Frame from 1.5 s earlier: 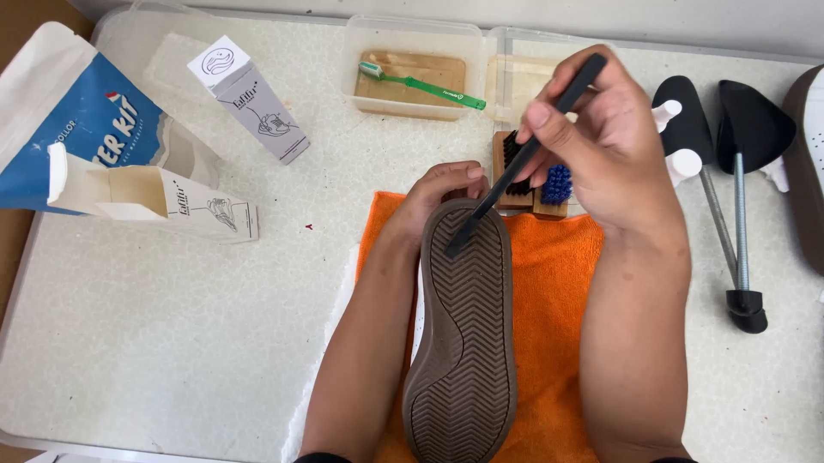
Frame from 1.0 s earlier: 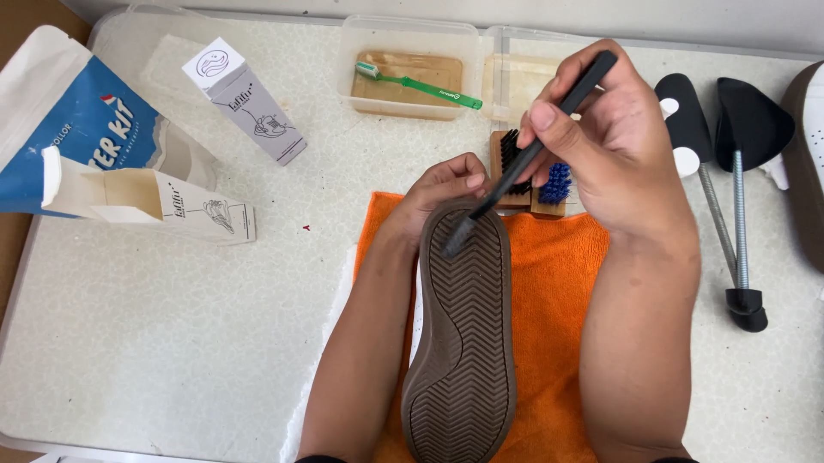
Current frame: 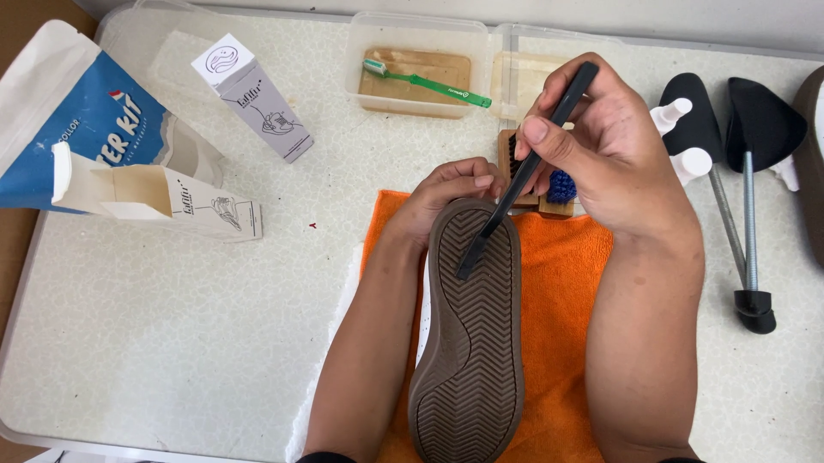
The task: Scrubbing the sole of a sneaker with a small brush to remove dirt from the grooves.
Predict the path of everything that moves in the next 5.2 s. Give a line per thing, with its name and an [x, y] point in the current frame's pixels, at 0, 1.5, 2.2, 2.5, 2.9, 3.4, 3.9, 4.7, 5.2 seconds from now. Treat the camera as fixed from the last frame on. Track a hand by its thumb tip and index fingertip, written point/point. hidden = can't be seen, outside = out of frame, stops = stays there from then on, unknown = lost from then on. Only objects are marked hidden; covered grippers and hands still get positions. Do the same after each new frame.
small black long-handled brush: [528, 168] [546, 156] [537, 156] [521, 167] [524, 174] [497, 177] [525, 153] [524, 140] [543, 130]
left hand: [491, 180]/[476, 194] [482, 171]/[469, 195] [485, 170]/[469, 187] [481, 169]/[478, 179] [482, 167]/[486, 181] [479, 159]/[496, 177] [476, 161]/[495, 175] [484, 161]/[491, 179] [483, 167]/[496, 179]
right hand: [525, 120]/[545, 106] [548, 105]/[577, 96] [545, 103]/[568, 93] [522, 119]/[549, 109] [518, 131]/[547, 114] [492, 133]/[517, 119] [533, 103]/[552, 94] [534, 89]/[558, 81] [562, 72]/[593, 76]

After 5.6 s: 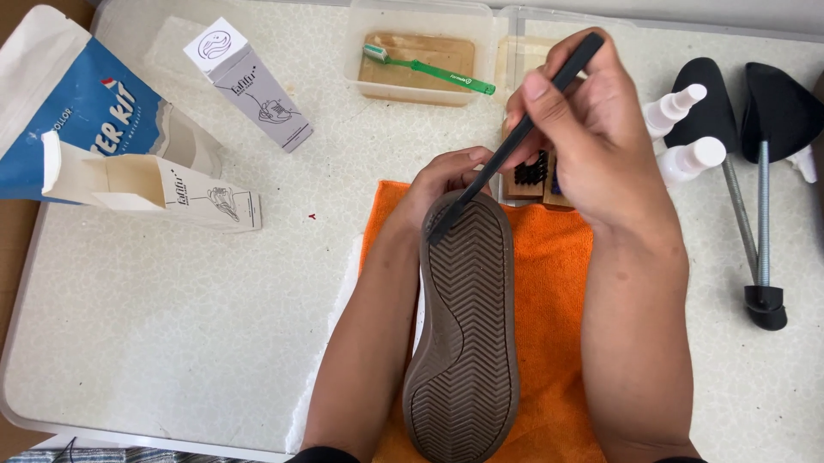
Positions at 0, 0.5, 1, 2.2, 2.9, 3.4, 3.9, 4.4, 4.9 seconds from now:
small black long-handled brush: [516, 136] [517, 129] [518, 137] [542, 141] [492, 168] [490, 171] [532, 139] [531, 138] [554, 147]
left hand: [485, 152]/[479, 175] [487, 154]/[513, 170] [492, 153]/[492, 175] [487, 152]/[508, 172] [491, 162]/[484, 191] [487, 166]/[491, 194] [487, 152]/[505, 173] stops
right hand: [528, 74]/[544, 75] [533, 62]/[550, 61] [530, 82]/[549, 77] [547, 78]/[566, 70] [481, 116]/[500, 107] [480, 123]/[498, 114] [535, 75]/[555, 76] [546, 70]/[559, 72] [549, 80]/[569, 86]

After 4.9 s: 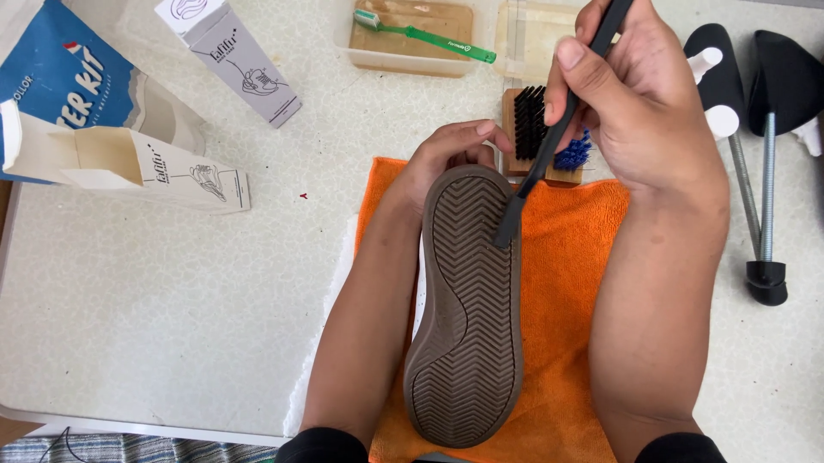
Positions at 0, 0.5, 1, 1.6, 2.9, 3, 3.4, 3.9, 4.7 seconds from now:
small black long-handled brush: [564, 116] [578, 128] [536, 157] [535, 126] [532, 128] [533, 133] [530, 133] [529, 131] [533, 124]
right hand: [561, 40]/[582, 47] [571, 58]/[593, 52] [512, 106]/[532, 93] [529, 60]/[553, 55] [535, 73]/[549, 59] [533, 82]/[547, 67] [533, 74]/[545, 62] [526, 72]/[550, 63] [524, 70]/[560, 53]

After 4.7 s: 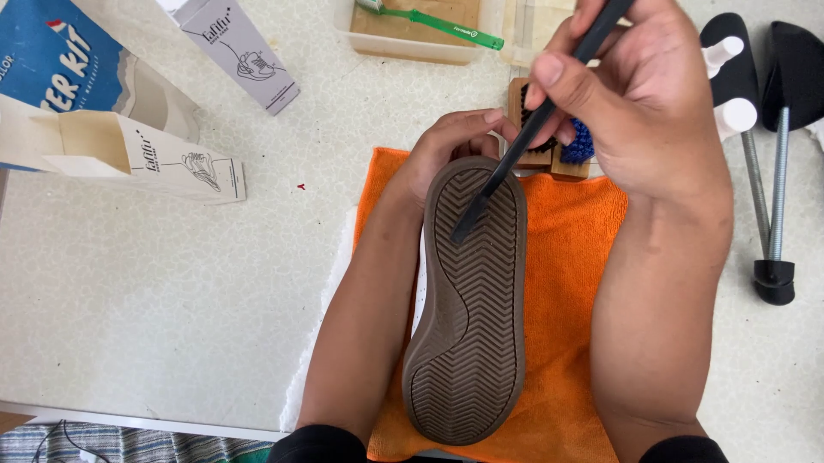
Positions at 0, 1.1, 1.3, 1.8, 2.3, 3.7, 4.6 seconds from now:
small black long-handled brush: [542, 114] [517, 151] [558, 141] [559, 137] [556, 144] [598, 124] [595, 131]
left hand: [500, 113]/[515, 143] [510, 119]/[503, 165] [503, 112]/[520, 141] stops
right hand: [534, 55]/[573, 38] [485, 131]/[526, 87] [537, 109]/[570, 67] [535, 100]/[572, 65] [532, 112]/[573, 69] [600, 48]/[637, 37] [584, 90]/[615, 64]

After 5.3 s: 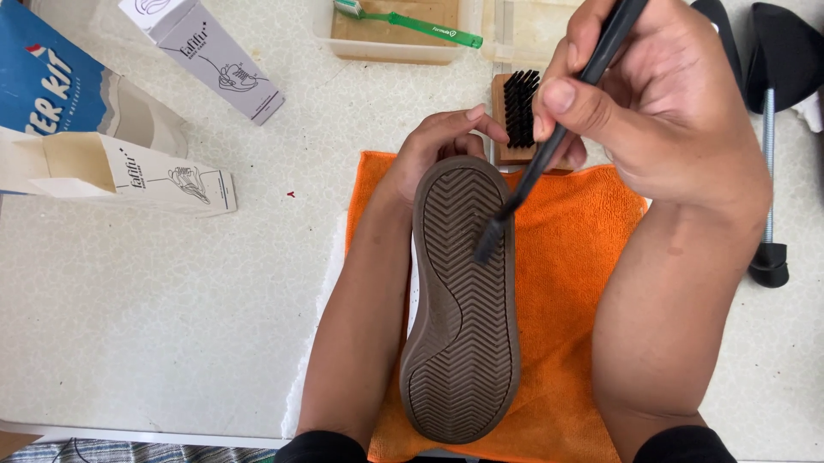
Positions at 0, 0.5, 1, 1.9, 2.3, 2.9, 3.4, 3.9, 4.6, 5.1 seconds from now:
small black long-handled brush: [560, 130] [571, 123] [571, 139] [528, 114] [557, 112] [570, 114] [571, 116] [542, 121] [580, 106] [557, 117]
right hand: [544, 86]/[575, 56] [552, 72]/[586, 54] [538, 95]/[575, 74] [520, 48]/[554, 37] [545, 46]/[591, 30] [563, 37]/[604, 37] [572, 39]/[619, 30] [526, 63]/[561, 42] [585, 16]/[627, 22] [551, 31]/[582, 31]

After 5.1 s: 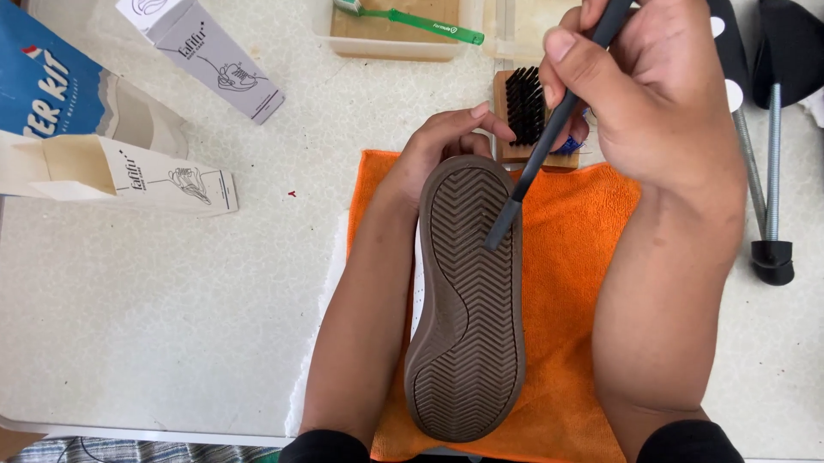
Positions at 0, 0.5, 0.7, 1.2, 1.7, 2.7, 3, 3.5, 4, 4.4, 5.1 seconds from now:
small black long-handled brush: [560, 118] [560, 105] [576, 94] [654, 116] [578, 106] [571, 107] [580, 100] [585, 116] [522, 159] [533, 133] [553, 125]
left hand: [488, 106]/[510, 138] [483, 105]/[507, 138] [485, 105]/[509, 137] [486, 108]/[509, 139] [487, 106]/[510, 139] [481, 105]/[505, 136] [479, 104]/[493, 144] [478, 105]/[481, 148] [483, 105]/[487, 147] stops
right hand: [553, 31]/[585, 31] [571, 5]/[586, 28] [572, 15]/[609, 7] [636, 21]/[674, 7] [574, 36]/[597, 20] [567, 41]/[596, 23] [569, 35]/[605, 13] [577, 49]/[624, 12] [499, 106]/[521, 83] [518, 67]/[545, 52] [525, 50]/[564, 52]

